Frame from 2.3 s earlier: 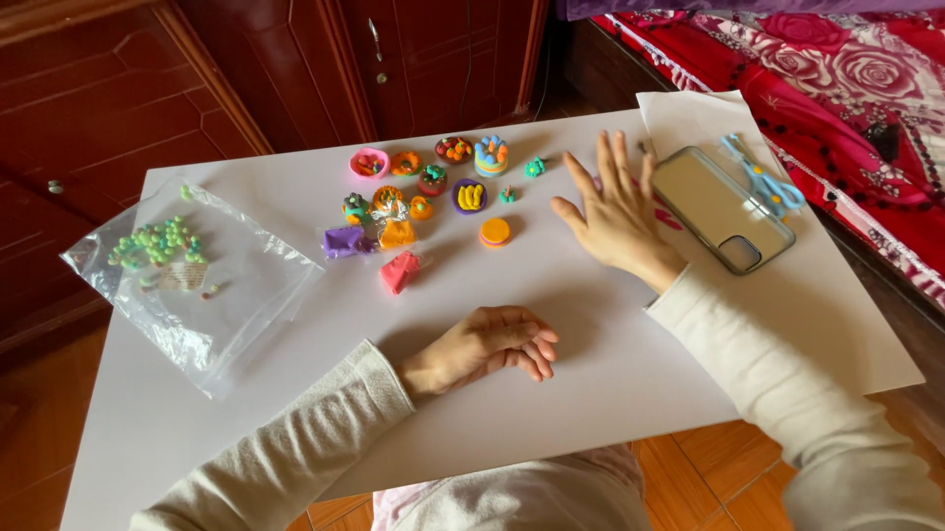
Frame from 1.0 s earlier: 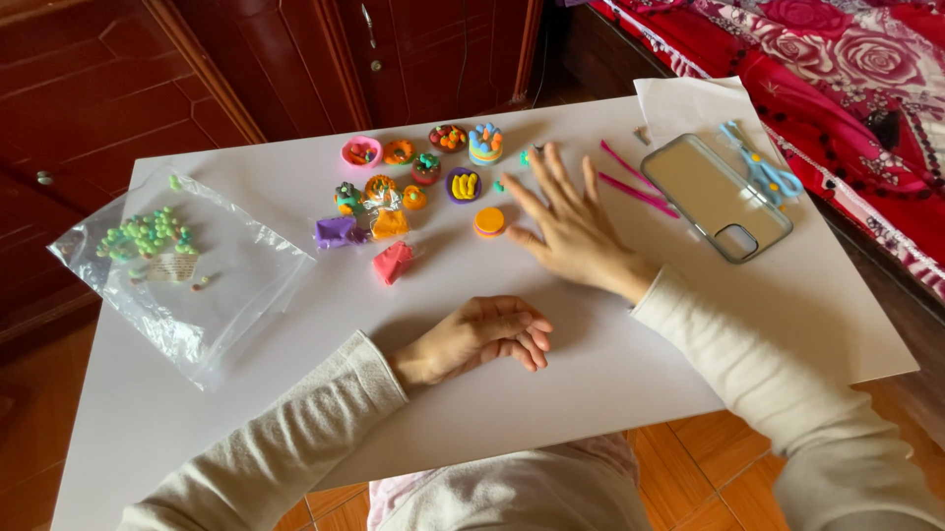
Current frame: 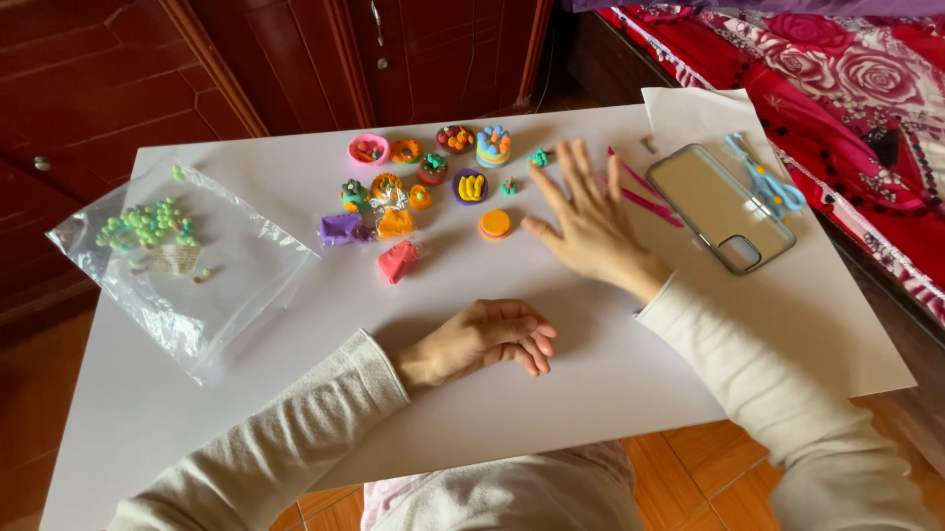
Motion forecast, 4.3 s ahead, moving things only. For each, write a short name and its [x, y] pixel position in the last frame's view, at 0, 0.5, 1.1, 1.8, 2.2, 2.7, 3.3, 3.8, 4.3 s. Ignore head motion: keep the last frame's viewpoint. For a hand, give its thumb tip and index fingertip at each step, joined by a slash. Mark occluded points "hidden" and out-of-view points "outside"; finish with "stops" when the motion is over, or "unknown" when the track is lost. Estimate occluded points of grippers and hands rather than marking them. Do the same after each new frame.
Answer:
right hand: [524, 219]/[532, 166] [534, 216]/[536, 163] [554, 199]/[556, 149] [549, 195]/[553, 141] [517, 229]/[514, 171] [519, 228]/[516, 171] [532, 204]/[543, 152] [526, 210]/[537, 160] [522, 215]/[528, 166]

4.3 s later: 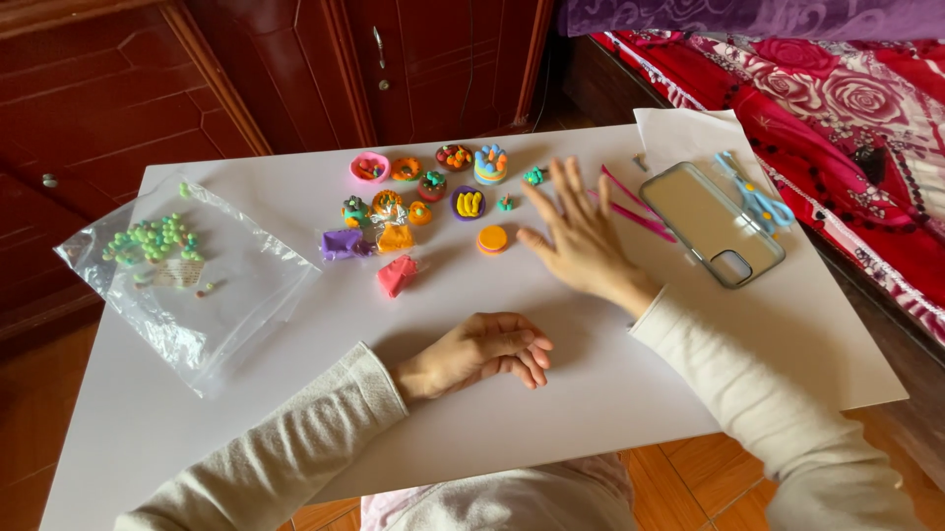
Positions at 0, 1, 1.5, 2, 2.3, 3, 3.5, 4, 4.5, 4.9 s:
right hand: [519, 231]/[524, 183] [512, 243]/[507, 190] [531, 229]/[530, 184] [551, 215]/[539, 175] [555, 213]/[561, 164] [532, 253]/[526, 200] [550, 240]/[555, 193] [557, 227]/[563, 183] [568, 222]/[579, 178] [558, 201]/[560, 156]

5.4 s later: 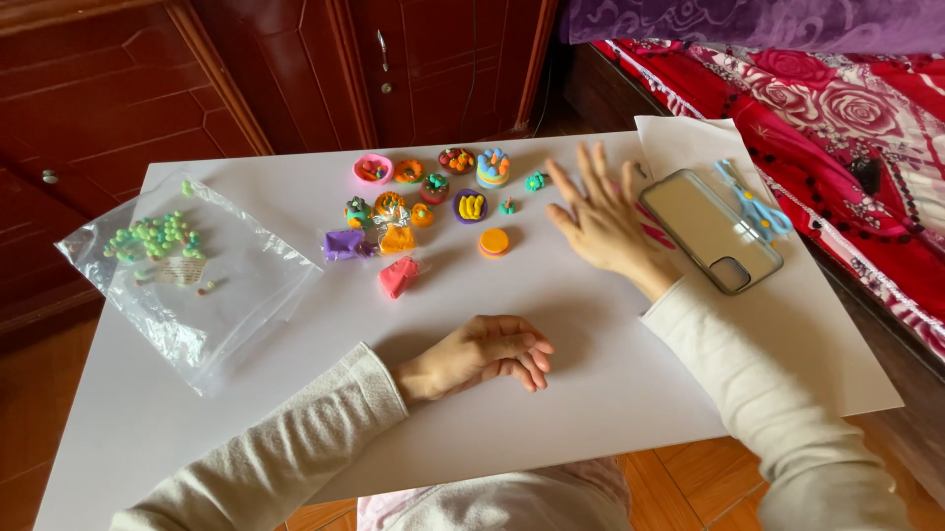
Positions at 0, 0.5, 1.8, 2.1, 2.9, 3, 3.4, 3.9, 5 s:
right hand: [551, 208]/[550, 163] [533, 231]/[531, 183] [542, 221]/[535, 175] [519, 242]/[510, 191] [548, 221]/[552, 169] [546, 237]/[553, 182] [557, 215]/[564, 163] [550, 221]/[553, 171] [549, 224]/[549, 176]

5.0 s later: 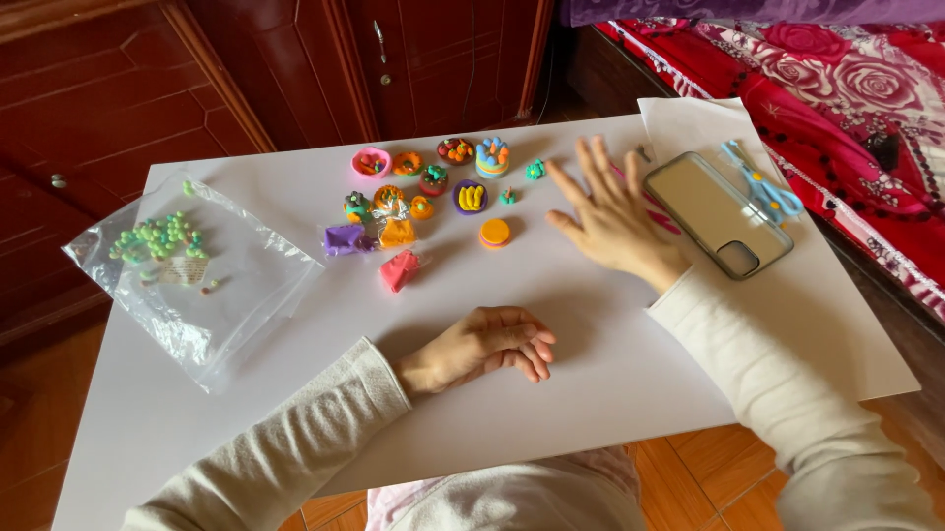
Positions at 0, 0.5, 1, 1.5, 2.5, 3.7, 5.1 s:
right hand: [549, 213]/[548, 163] [540, 226]/[530, 180] [524, 232]/[515, 182] [523, 253]/[511, 205] [539, 239]/[528, 189] [584, 260]/[586, 238] [688, 228]/[710, 153]

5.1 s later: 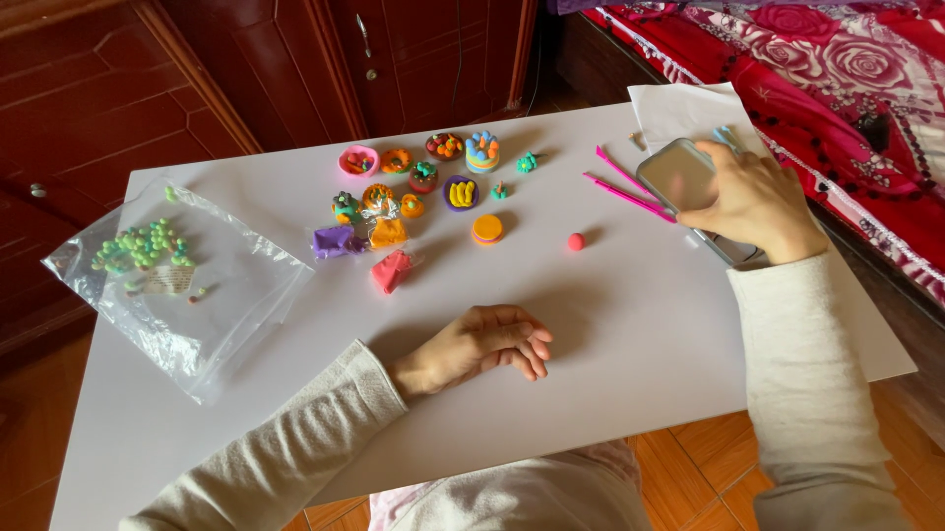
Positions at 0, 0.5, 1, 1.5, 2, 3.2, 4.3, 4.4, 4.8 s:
small pink clay piece: [576, 240] [576, 240] hidden hidden hidden [599, 194] hidden hidden hidden
phone case with printed back: [706, 204] [642, 201] [601, 248] [599, 251] [598, 252] [618, 211] [594, 248] [593, 248] [599, 240]
right hand: [680, 219]/[700, 141] [638, 219]/[636, 157] [594, 277]/[569, 229] [589, 282]/[566, 237] [585, 284]/[567, 243] [636, 213]/[603, 194] [582, 277]/[569, 244] [581, 279]/[569, 246] [577, 263]/[567, 212]

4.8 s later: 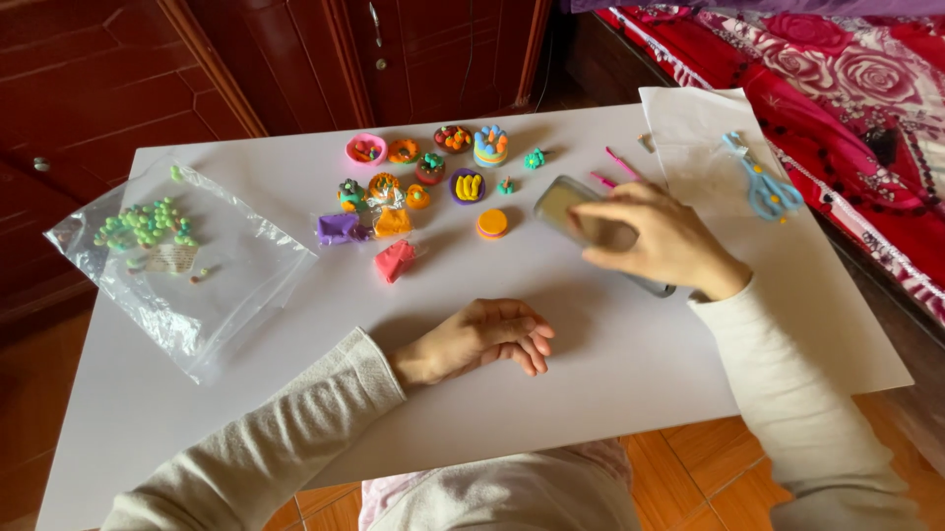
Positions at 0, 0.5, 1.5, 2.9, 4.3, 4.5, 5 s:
small pink clay piece: hidden [634, 166] [576, 239] [576, 239] [567, 226] [559, 234] [515, 276]
phone case with printed back: [607, 236] [651, 193] [614, 225] [706, 185] [723, 206] stops
left hand: [532, 325]/[551, 333] [532, 325]/[551, 334] [530, 325]/[549, 334] [530, 324]/[550, 331] [523, 312]/[545, 320] [509, 284]/[528, 280] [508, 280]/[512, 279]
right hand: [582, 258]/[574, 207] [689, 154]/[604, 173] [597, 231]/[590, 187] [662, 187]/[691, 155] [566, 230]/[564, 225] [575, 222]/[566, 235] [534, 266]/[526, 276]

